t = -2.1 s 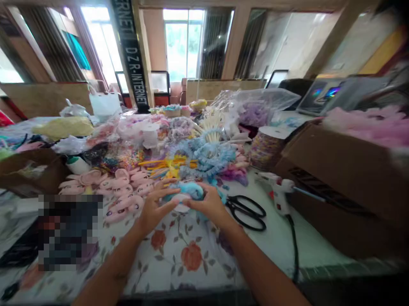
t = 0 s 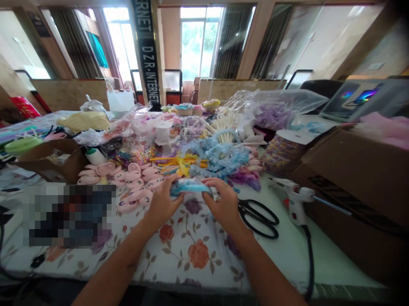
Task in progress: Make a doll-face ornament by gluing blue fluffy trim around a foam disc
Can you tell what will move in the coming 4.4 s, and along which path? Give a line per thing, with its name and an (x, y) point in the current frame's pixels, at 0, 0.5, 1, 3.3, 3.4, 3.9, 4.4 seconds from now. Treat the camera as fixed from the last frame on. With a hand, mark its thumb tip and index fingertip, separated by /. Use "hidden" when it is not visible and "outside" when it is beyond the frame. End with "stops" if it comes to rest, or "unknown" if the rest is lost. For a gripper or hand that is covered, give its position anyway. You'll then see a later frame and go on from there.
doll-face foam disc with blue frill: (190, 189) (185, 183) (195, 193) hidden (161, 170) (133, 163) (158, 168)
blue fluffy trim strip: (190, 187) (181, 211) (185, 216) (204, 209) (183, 210) (185, 166) (193, 173)
left hand: (182, 192)/(180, 177) (179, 186)/(172, 176) (189, 196)/(196, 194) unknown
right hand: (205, 189)/(204, 189) (184, 219)/(187, 210) (193, 198)/(197, 191) (179, 228)/(166, 209) (198, 222)/(183, 203) (243, 159)/(237, 157) (210, 104)/(201, 123)

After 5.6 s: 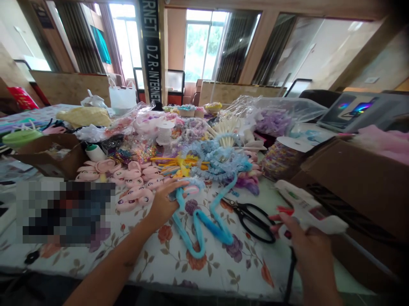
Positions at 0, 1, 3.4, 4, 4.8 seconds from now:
blue fluffy trim strip: (199, 219) (195, 236) (195, 236) (197, 233) (196, 231)

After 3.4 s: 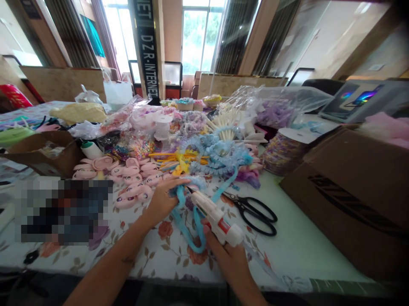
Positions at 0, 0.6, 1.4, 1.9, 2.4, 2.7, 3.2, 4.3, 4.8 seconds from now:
doll-face foam disc with blue frill: (192, 187) (192, 187) (190, 186) (191, 187) (191, 187) (191, 186) (190, 186) (189, 185) (183, 183)
blue fluffy trim strip: (196, 231) (198, 228) (197, 226) (198, 227) (197, 227) (197, 226) (197, 225) (197, 224) (199, 220)
white hot glue gun: (217, 219) (221, 216) (223, 217) (224, 216) (226, 215) (227, 215) (221, 220) (226, 211) (311, 217)
left hand: (186, 191)/(191, 181) (187, 192)/(191, 182) (187, 192)/(189, 178) (188, 192)/(190, 180) (187, 192)/(189, 179) (186, 192)/(189, 179) (185, 190)/(187, 177) (183, 192)/(184, 175) (183, 187)/(177, 170)
right hand: (206, 230)/(207, 240) (208, 224)/(211, 240) (210, 223)/(208, 223) (209, 223)/(209, 236) (210, 221)/(212, 238) (212, 221)/(213, 240) (213, 223)/(215, 231) (210, 218)/(205, 225) (281, 216)/(273, 217)

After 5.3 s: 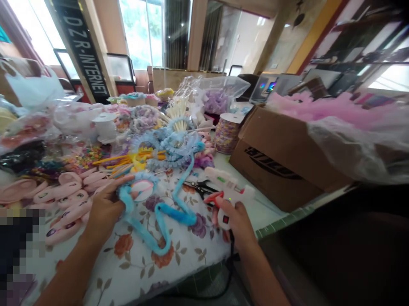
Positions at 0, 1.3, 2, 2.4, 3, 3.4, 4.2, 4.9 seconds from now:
blue fluffy trim strip: (160, 218) (146, 240) (151, 225) (153, 224) (155, 223) stops
white hot glue gun: (228, 189) (174, 209) (178, 207) (180, 207) stops
left hand: (138, 193)/(132, 176) (139, 193)/(140, 180) (140, 193)/(140, 179) (138, 193)/(137, 178) (136, 192)/(133, 176) (139, 194)/(137, 178) (137, 193)/(134, 177) (136, 191)/(130, 175)
right hand: (215, 195)/(208, 198) (160, 220)/(162, 232) (162, 220)/(165, 231) (165, 219)/(171, 242) (166, 218)/(167, 222) (165, 218)/(168, 227) (167, 218)/(173, 233) (166, 221)/(169, 234)

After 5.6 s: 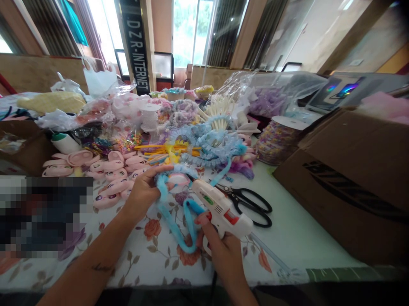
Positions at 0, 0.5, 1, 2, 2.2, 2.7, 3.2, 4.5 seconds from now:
doll-face foam disc with blue frill: (177, 179) (177, 180) (175, 179) (172, 175) (162, 167) (172, 175) (174, 177) (169, 175)
white hot glue gun: (221, 210) (221, 209) (220, 210) (217, 212) (253, 221) (294, 181) (296, 186) (296, 186)
left hand: (175, 185)/(172, 167) (175, 185)/(171, 167) (173, 183)/(169, 165) (169, 179)/(162, 160) (162, 172)/(152, 156) (169, 181)/(163, 163) (170, 182)/(172, 167) (168, 179)/(175, 168)
right hand: (199, 218)/(202, 228) (201, 216)/(203, 234) (205, 215)/(203, 232) (198, 220)/(194, 223) (229, 223)/(220, 219) (279, 187)/(278, 191) (297, 200)/(294, 199) (176, 176)/(178, 174)

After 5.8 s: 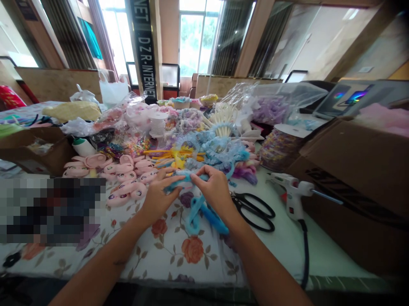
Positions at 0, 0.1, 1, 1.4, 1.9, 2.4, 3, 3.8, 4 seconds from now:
doll-face foam disc with blue frill: (180, 179) (180, 180) (182, 184) (180, 182) (178, 180) (176, 177) (176, 177) (188, 174) (186, 177)
left hand: (181, 184)/(185, 176) (182, 185)/(184, 175) (181, 183)/(178, 172) (180, 181)/(175, 170) (177, 179)/(173, 168) (174, 176)/(169, 166) (173, 175)/(169, 165) (176, 180)/(170, 168) (178, 181)/(178, 169)
right hand: (193, 174)/(198, 179) (194, 174)/(198, 180) (194, 176)/(197, 180) (193, 177)/(196, 181) (190, 177)/(195, 177) (190, 175)/(183, 171) (179, 183)/(186, 169) (195, 180)/(199, 167) (192, 183)/(196, 169)

